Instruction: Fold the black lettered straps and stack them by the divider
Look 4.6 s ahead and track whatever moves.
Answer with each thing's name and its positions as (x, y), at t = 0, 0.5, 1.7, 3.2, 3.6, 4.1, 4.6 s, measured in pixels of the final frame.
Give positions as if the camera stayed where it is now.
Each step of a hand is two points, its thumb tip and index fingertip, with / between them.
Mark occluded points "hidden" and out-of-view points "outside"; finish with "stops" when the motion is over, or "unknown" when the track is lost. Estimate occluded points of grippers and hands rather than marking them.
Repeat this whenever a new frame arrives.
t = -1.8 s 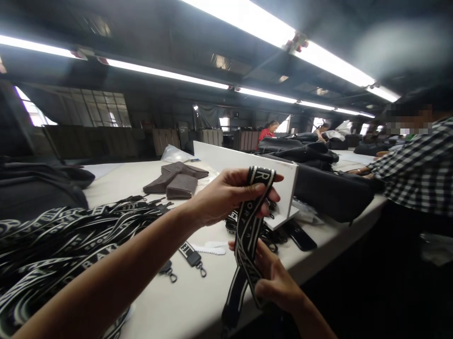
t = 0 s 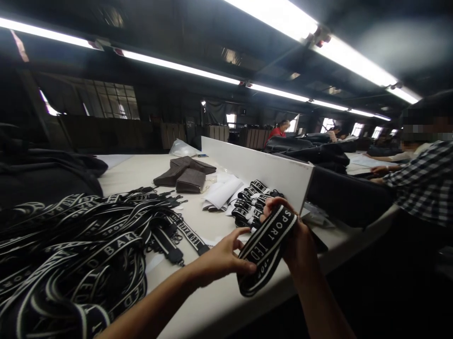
black lettered strap: (268, 247) (261, 252) (224, 245) (210, 224) (221, 226) (204, 228) (206, 223)
white serrated tie: (221, 244) (221, 244) (221, 244) (221, 244) (221, 244) (208, 218) (221, 218)
left hand: (259, 271)/(255, 233) (260, 278)/(262, 260) (221, 251)/(224, 235) (211, 223)/(215, 218) (223, 219)/(226, 218) (207, 220)/(208, 218) (207, 221)/(209, 215)
right hand: (281, 210)/(273, 203) (264, 211)/(258, 203) (215, 223)/(210, 225) (228, 216)/(227, 214) (233, 221)/(236, 216) (212, 218)/(212, 217) (224, 216)/(227, 221)

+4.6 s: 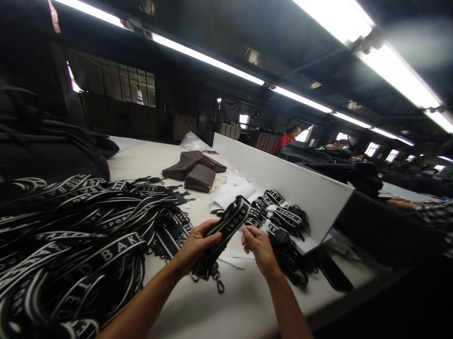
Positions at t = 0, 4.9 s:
black lettered strap: (222, 235) (247, 289)
white serrated tie: (237, 231) (251, 262)
right hand: (243, 229)/(244, 235) (245, 250)/(246, 266)

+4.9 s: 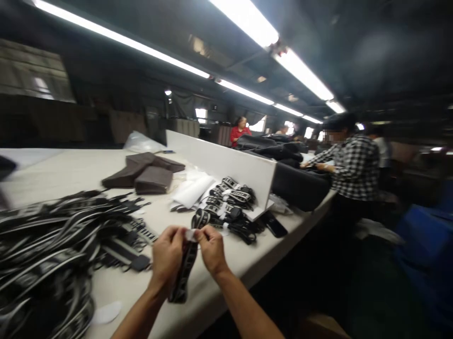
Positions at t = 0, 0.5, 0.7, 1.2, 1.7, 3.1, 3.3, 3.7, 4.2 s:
black lettered strap: (188, 256) (193, 251) (235, 187) (222, 212) (222, 208) stops
black lettered strap: hidden hidden hidden hidden hidden (187, 177) (216, 181) (227, 178) (259, 187)
white serrated tie: (190, 235) (184, 231) (227, 183) hidden hidden hidden hidden hidden hidden
white serrated tie: (107, 313) (107, 313) (107, 313) (130, 285) (154, 256) (254, 152) (290, 157) (243, 219) (264, 219)
right hand: (194, 232)/(197, 244) (189, 232)/(185, 237) (223, 188)/(227, 182) (202, 210)/(199, 205) (173, 239)/(149, 245) (241, 160)/(239, 169) (275, 166)/(271, 172) (239, 229)/(231, 233) (249, 228)/(237, 226)

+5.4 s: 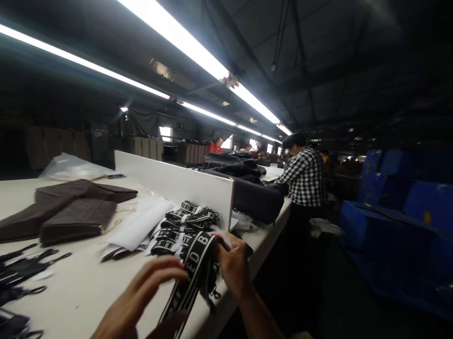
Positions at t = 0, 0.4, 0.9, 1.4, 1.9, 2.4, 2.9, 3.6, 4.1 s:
black lettered strap: (193, 275) (182, 283) (139, 311) (141, 325) (138, 294) (60, 325) (55, 328) (74, 334) outside
white serrated tie: (225, 243) (223, 236) (198, 236) (165, 265) (124, 300) (133, 306) (103, 315) (100, 309) (95, 316)
right hand: (209, 243)/(204, 236) (203, 237)/(200, 234) (190, 248)/(195, 246) (155, 321)/(162, 330) (146, 314)/(142, 333) (126, 304)/(130, 301) (99, 336)/(107, 321) (101, 308)/(104, 310) (96, 316)/(99, 319)

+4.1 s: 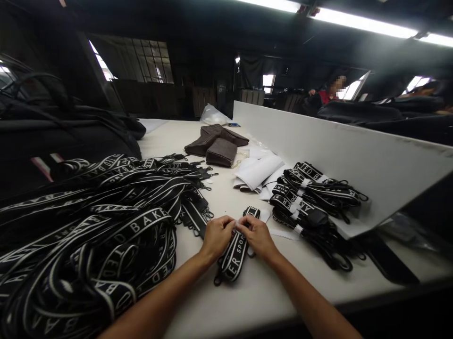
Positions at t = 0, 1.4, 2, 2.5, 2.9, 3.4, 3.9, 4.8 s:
black lettered strap: (237, 247) (238, 244) (241, 240) (293, 192) (321, 187) stops
white serrated tie: (236, 224) (237, 223) (242, 228) (292, 187) (306, 184) (317, 181) hidden hidden
white serrated tie: (281, 233) (281, 233) (281, 233) (281, 233) (281, 233) (271, 236) (234, 232) (357, 215)
left hand: (235, 221)/(238, 228) (233, 221)/(236, 226) (245, 223)/(237, 224) (233, 211)/(230, 210) (241, 218)/(238, 222) (241, 224)/(240, 229) (195, 222)/(198, 207) unknown
right hand: (237, 225)/(238, 228) (238, 219)/(240, 229) (248, 223)/(251, 240) (289, 182)/(287, 181) (313, 181)/(309, 181) (274, 243)/(274, 244) (234, 222)/(233, 226) (295, 214)/(285, 199)

